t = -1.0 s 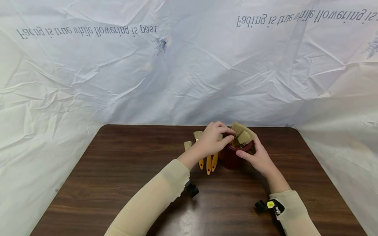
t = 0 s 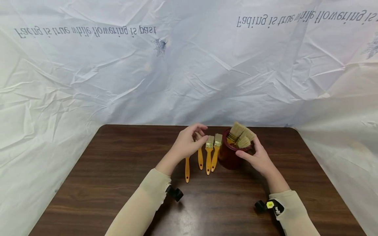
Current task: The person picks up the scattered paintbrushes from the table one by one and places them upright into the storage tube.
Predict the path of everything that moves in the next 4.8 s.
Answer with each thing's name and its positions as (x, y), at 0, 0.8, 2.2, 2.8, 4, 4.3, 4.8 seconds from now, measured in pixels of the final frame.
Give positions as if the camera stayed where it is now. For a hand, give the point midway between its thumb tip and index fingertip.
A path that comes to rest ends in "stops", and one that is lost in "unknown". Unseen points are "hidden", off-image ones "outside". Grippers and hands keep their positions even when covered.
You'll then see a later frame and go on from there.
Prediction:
narrow yellow-handled paintbrush: (187, 162) (187, 160) (176, 152) (177, 147) (233, 115) (237, 129) (236, 139)
left hand: (210, 134) (189, 150) (180, 152) (180, 145) (236, 113) (240, 127) (235, 133)

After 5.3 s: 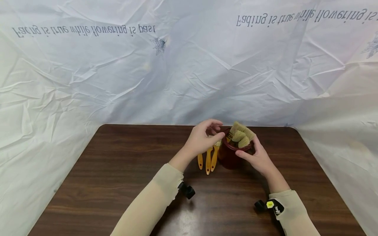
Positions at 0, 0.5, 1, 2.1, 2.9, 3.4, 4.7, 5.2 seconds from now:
yellow-handled paintbrush: (200, 158) (200, 158) (199, 150) (190, 147) (190, 132) (194, 122) (233, 135) (233, 135)
left hand: (225, 130) (207, 134) (202, 141) (192, 146) (191, 133) (196, 122) (231, 130) (225, 128)

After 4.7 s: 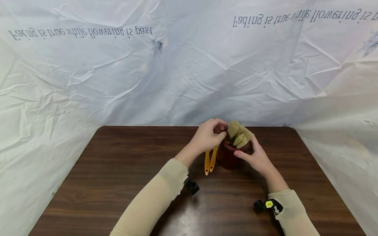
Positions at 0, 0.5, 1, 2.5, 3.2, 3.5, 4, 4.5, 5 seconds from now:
yellow-handled paintbrush: (207, 156) (207, 156) (207, 156) (193, 150) (195, 136) (199, 122) (224, 112) (236, 127) (236, 137)
left hand: (229, 131) (223, 129) (211, 136) (195, 150) (197, 135) (201, 121) (227, 110) (239, 125) (236, 128)

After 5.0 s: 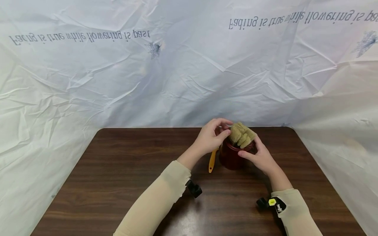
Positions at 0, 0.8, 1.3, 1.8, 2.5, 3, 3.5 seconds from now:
yellow-handled paintbrush: (213, 155) (213, 155) (214, 153) (207, 150) (201, 151) (198, 137) (204, 118)
left hand: (233, 128) (217, 134) (216, 147) (208, 149) (205, 149) (201, 135) (208, 120)

